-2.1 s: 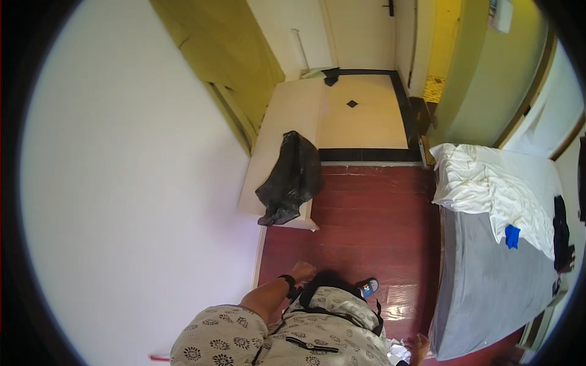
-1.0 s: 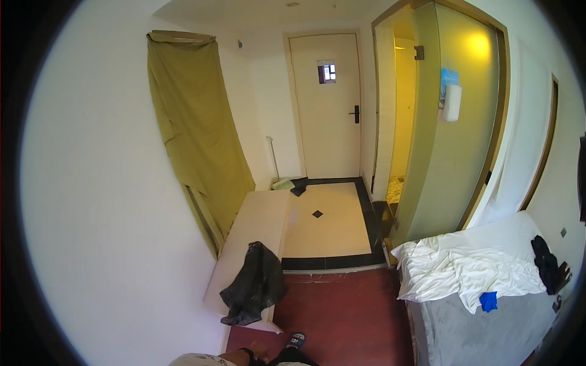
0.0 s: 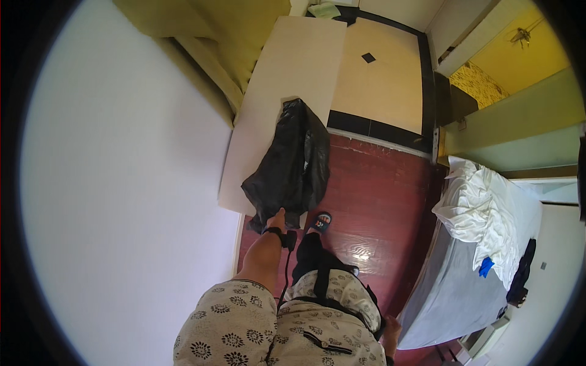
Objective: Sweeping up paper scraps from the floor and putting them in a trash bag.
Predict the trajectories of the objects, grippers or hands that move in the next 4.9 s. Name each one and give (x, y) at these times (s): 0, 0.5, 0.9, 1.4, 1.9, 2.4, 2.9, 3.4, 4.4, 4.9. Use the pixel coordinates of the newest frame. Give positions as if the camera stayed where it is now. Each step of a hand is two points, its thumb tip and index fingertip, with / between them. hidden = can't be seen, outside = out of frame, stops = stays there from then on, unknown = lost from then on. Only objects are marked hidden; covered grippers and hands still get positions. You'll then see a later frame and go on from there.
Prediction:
black plastic trash bag: (290, 167) (301, 150) (339, 156) (413, 239) (412, 326) (418, 332) (418, 356) (414, 354) outside (347, 361)
left hand: (283, 208)/(278, 218) (314, 163)/(311, 165) (387, 162)/(389, 163) (439, 280)/(443, 280) (417, 354)/(419, 354) (420, 360)/(422, 360) (444, 353)/(441, 356) (438, 351)/(438, 351) (408, 333)/(408, 330) (399, 347)/(400, 341)
right hand: (386, 316)/(386, 314) (375, 316)/(373, 314) (375, 314)/(373, 311) (392, 306)/(401, 295) (392, 335)/(397, 329) (395, 345)/(396, 340) (423, 341)/(419, 341) outside outside outside

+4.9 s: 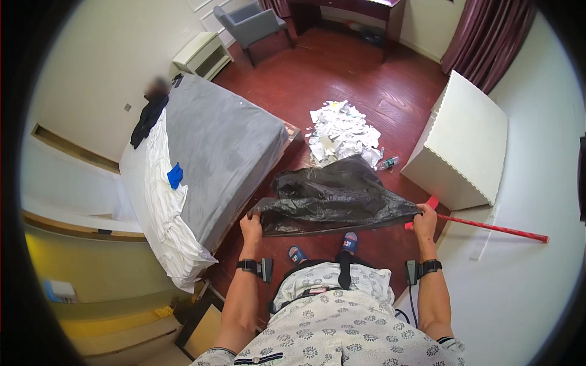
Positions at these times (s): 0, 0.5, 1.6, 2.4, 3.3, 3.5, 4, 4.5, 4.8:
black plastic trash bag: (331, 199) (331, 219) (303, 183) (287, 163) (270, 155) (264, 164) (269, 179) (270, 167) (271, 158)
left hand: (258, 208)/(258, 209) (297, 209)/(298, 192) (270, 156)/(276, 151) (253, 129)/(259, 136) (215, 153)/(226, 155) (211, 172)/(222, 174) (235, 210)/(239, 214) (234, 192)/(236, 194) (237, 189)/(239, 193)
right hand: (418, 214)/(415, 207) (379, 225)/(389, 200) (348, 180)/(359, 166) (335, 152)/(331, 136) (311, 132)/(301, 114) (302, 125)/(298, 119) (305, 128)/(309, 128) (294, 122)/(295, 122) (288, 119)/(293, 120)

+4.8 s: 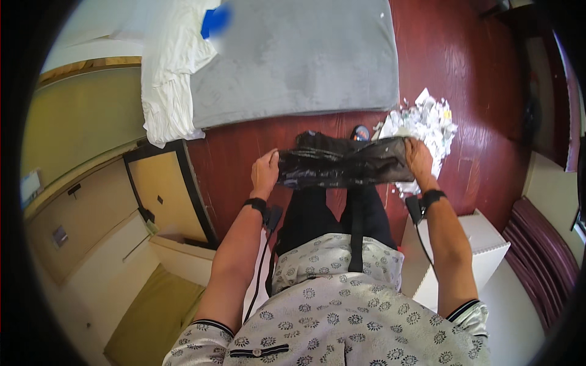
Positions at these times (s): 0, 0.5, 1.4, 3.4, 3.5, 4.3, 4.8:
black plastic trash bag: (343, 161) (336, 120) (324, 102) (341, 111) (333, 112) (316, 105) (316, 105)
left hand: (275, 153)/(275, 149) (273, 103)/(269, 111) (300, 78)/(297, 74) (300, 95)/(312, 73) (291, 98)/(306, 74) (270, 87)/(267, 77) (255, 255)/(252, 253)
right hand: (406, 140)/(407, 140) (398, 94)/(403, 97) (337, 89)/(339, 76) (379, 90)/(386, 66) (373, 100)/(378, 69) (343, 100)/(340, 89) (376, 173)/(377, 165)

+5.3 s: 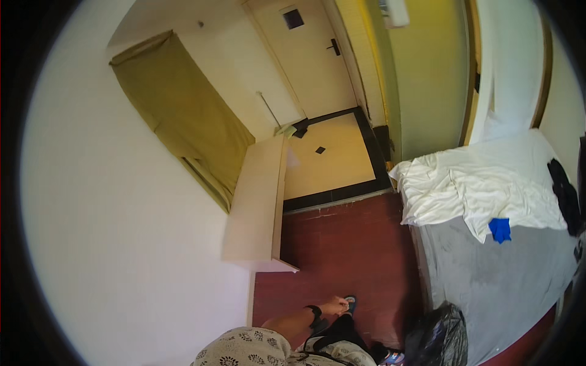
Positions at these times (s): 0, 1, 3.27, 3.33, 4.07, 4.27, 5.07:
left hand: (348, 307)/(349, 303) (296, 286)/(301, 289) (293, 136)/(294, 138) (290, 133)/(291, 135) (271, 107)/(272, 109) (267, 109)/(267, 111) (267, 99)/(269, 101)
right hand: outside (400, 270)/(400, 272) (332, 102)/(333, 103) (336, 102)/(338, 103) (330, 97)/(331, 98) (327, 88)/(327, 90) (329, 81)/(331, 83)

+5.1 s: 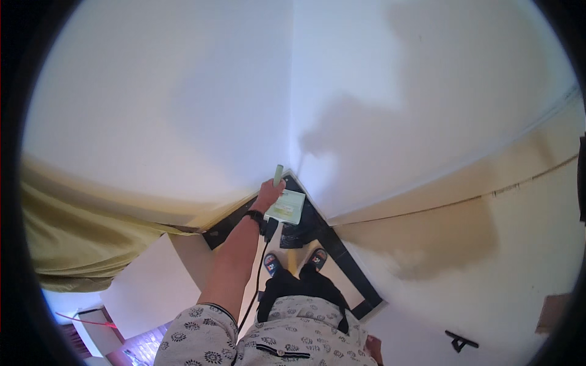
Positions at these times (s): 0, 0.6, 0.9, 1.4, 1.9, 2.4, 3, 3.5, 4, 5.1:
pale green long-handled dustpan: (287, 206) (250, 235) (240, 254) (240, 278) (256, 298) (271, 327) (267, 351) (249, 359) (237, 358) outside
left hand: (283, 179)/(280, 184) (207, 261)/(210, 256) (204, 280)/(206, 275) (234, 313)/(231, 307) (265, 349)/(260, 346) outside outside outside outside outside
right hand: (363, 336)/(362, 335) (345, 302)/(344, 302) (348, 294)/(348, 294) (342, 266)/(342, 266) (356, 265)/(357, 266) (334, 262)/(335, 262) (268, 300)/(268, 296) (215, 295)/(219, 294) (153, 301)/(156, 300) (136, 318)/(137, 319)

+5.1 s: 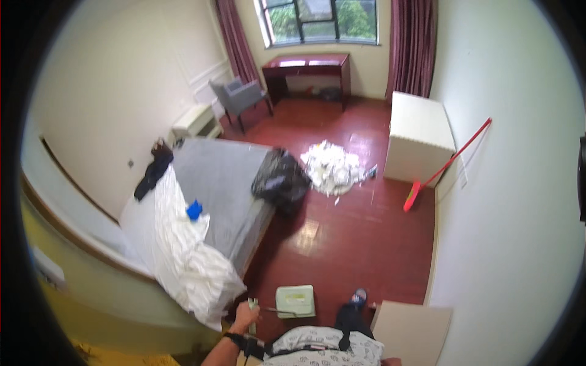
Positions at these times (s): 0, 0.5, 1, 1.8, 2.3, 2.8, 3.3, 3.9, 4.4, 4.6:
pale green long-handled dustpan: (295, 301) (352, 219) (349, 189) (344, 179) (350, 172) (349, 166) (350, 163) (341, 150) (340, 145) (341, 145)
red broom: (440, 171) (440, 171) (440, 171) (440, 171) (440, 171) (443, 174) (429, 181) (383, 158) (367, 139) (364, 140)
left hand: (258, 309)/(256, 313) (299, 237)/(297, 237) (339, 185)/(337, 187) (329, 192)/(327, 193) (333, 178)/(331, 181) (332, 173)/(329, 176) (336, 170)/(335, 174) (342, 154)/(338, 156) (343, 151)/(339, 154) (348, 152)/(344, 154)
right hand: (382, 360)/(381, 361) (419, 259)/(417, 260) (426, 244)/(423, 246) (458, 150)/(458, 144) (472, 174)/(474, 176) (476, 156)/(476, 153) (456, 175)/(459, 175) (414, 156)/(415, 158) (379, 126)/(377, 126) (377, 127)/(373, 126)

